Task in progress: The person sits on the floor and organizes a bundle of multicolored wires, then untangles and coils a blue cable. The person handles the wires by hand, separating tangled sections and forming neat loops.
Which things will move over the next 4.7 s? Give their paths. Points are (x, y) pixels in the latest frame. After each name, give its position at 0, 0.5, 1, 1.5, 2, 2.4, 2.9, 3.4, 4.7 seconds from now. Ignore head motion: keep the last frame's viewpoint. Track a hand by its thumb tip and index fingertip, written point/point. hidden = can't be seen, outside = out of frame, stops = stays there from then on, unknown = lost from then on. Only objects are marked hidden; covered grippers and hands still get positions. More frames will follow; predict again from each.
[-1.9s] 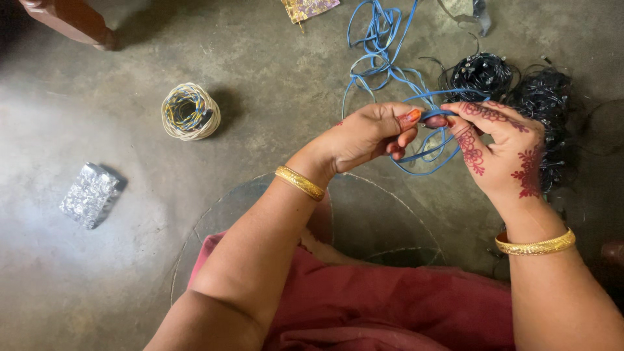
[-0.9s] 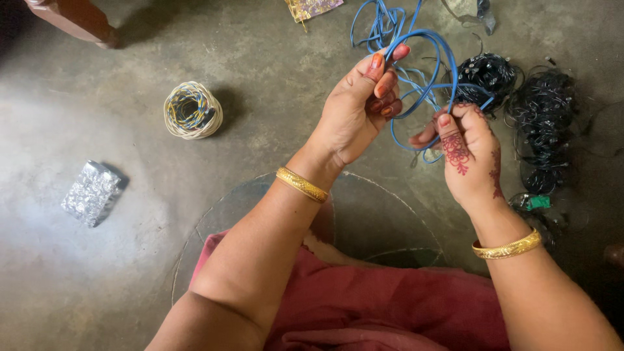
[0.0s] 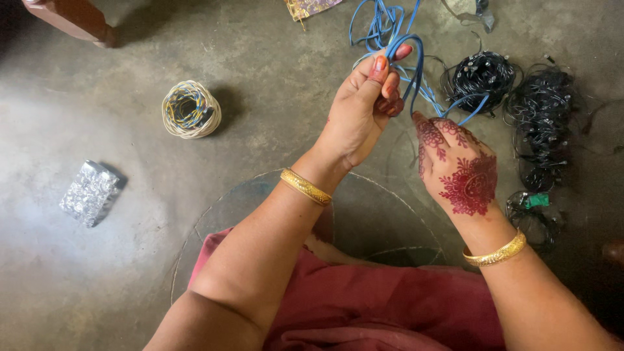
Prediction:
blue cable: (405, 63) (412, 69) (397, 61) (368, 61) (404, 57) (418, 92) (433, 113) (425, 94) (399, 62)
left hand: (382, 60)/(410, 50) (395, 70)/(423, 64) (356, 48)/(380, 36) (312, 37)/(329, 20) (389, 66)/(410, 57) (421, 105)/(435, 113) (428, 111)/(441, 132) (394, 75)/(416, 99) (386, 70)/(403, 72)
right hand: (424, 141)/(415, 118) (440, 132)/(433, 113) (417, 136)/(416, 111) (409, 136)/(414, 122) (409, 154)/(405, 143) (416, 139)/(426, 129) (465, 105)/(469, 94) (483, 97)/(486, 87) (407, 163)/(398, 143)

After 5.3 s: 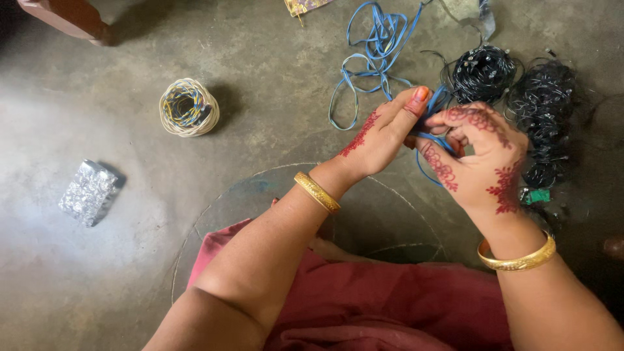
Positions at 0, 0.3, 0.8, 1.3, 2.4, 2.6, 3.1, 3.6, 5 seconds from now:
blue cable: (421, 109) (419, 120) (431, 110) (413, 81) (394, 81) (393, 65) (409, 85) (407, 105) (453, 117)
left hand: (419, 92)/(432, 110) (414, 88)/(437, 131) (423, 96)/(431, 122) (381, 56)/(397, 82) (360, 52)/(382, 46) (388, 70)/(394, 53) (411, 103)/(413, 90) (443, 145)/(426, 139) (332, 44)/(343, 58)
right hand: (418, 139)/(430, 126) (437, 123)/(449, 117) (464, 103)/(473, 89) (486, 88)/(492, 75) (403, 140)/(410, 126) (400, 150)/(398, 128) (407, 148)/(406, 139) (437, 136)/(450, 122) (575, 83)/(581, 79)

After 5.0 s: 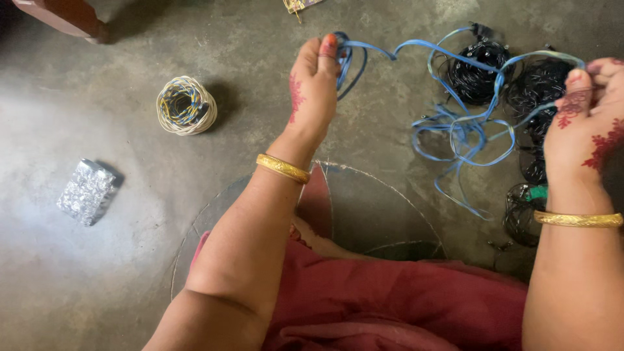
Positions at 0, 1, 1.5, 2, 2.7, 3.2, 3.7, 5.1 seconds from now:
blue cable: (453, 112) (445, 94) (422, 91) (400, 89) (420, 106) (428, 114) (442, 84) (395, 98)
left hand: (331, 37)/(342, 51) (390, 57)/(391, 70) (405, 99)/(400, 100) (371, 67)/(385, 74) (425, 113)/(427, 108) (420, 106)/(422, 103) (315, 37)/(333, 54) (325, 94)/(327, 88)
right hand: (578, 78)/(583, 74) (522, 77)/(524, 69) (409, 130)/(409, 114) (416, 118)/(425, 111) (433, 129)/(437, 93) (444, 120)/(449, 100) (618, 81)/(593, 83) outside/(621, 104)

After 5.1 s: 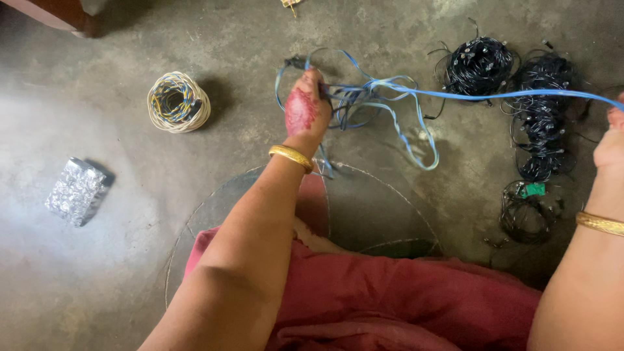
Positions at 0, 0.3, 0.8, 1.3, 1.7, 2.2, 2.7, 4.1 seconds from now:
blue cable: (390, 93) (374, 72) (451, 69) (498, 63) (461, 75) (422, 85) (430, 84) (410, 78)
left hand: (319, 88)/(320, 82) (289, 57)/(284, 54) (317, 100)/(336, 66) (387, 60)/(381, 42) (395, 112)/(402, 98) (408, 151)/(420, 138) (383, 125)/(388, 126) (411, 68)/(412, 76)
right hand: outside/(611, 99) outside/(620, 108) outside/(593, 93) (578, 63)/(561, 68) (528, 74)/(513, 82) (467, 92)/(458, 100) (480, 89)/(471, 96) (439, 109)/(402, 129)

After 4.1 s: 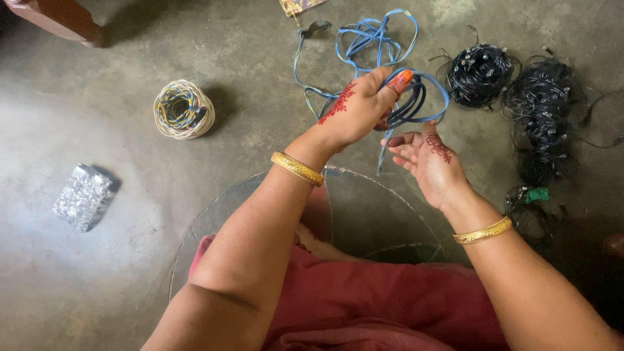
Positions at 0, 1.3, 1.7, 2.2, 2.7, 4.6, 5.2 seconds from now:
blue cable: (405, 90) (377, 74) (386, 95) (401, 110) (404, 104) (464, 86) (390, 105)
left hand: (404, 81)/(406, 88) (385, 103)/(368, 105) (410, 116)/(384, 107) (422, 150)/(414, 128) (400, 87)/(388, 75) (350, 28)/outside (395, 145)/(357, 71)
right hand: (435, 118)/(400, 138) (411, 130)/(418, 120) (415, 125)/(436, 108) (407, 154)/(408, 115) (430, 124)/(437, 110) (609, 61)/(595, 59) (426, 125)/(422, 121)

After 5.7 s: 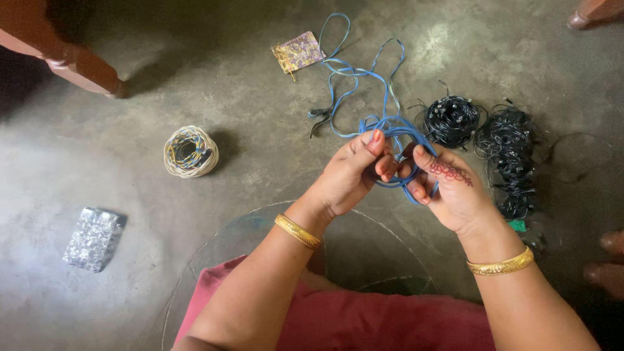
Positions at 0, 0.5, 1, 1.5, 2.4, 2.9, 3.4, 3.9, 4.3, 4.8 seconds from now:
blue cable: (395, 144) (390, 150) (391, 162) (405, 138) (385, 136) (369, 126) (352, 122) (360, 122) (383, 140) (396, 161)
left hand: (379, 136)/(384, 156) (371, 136)/(372, 153) (392, 152)/(388, 165) (390, 141)/(400, 155) (357, 120)/(364, 137) (338, 115)/(347, 126) (307, 108)/(321, 119) (326, 105)/(334, 116) (351, 116)/(357, 136) (396, 155)/(395, 158)
right hand: (423, 150)/(408, 156) (406, 166)/(406, 157) (408, 167)/(408, 153) (429, 145)/(420, 143) (464, 144)/(467, 140) (497, 125)/(468, 129) (482, 143)/(450, 144) (416, 165)/(421, 156) (431, 146)/(438, 129) (407, 170)/(414, 146)

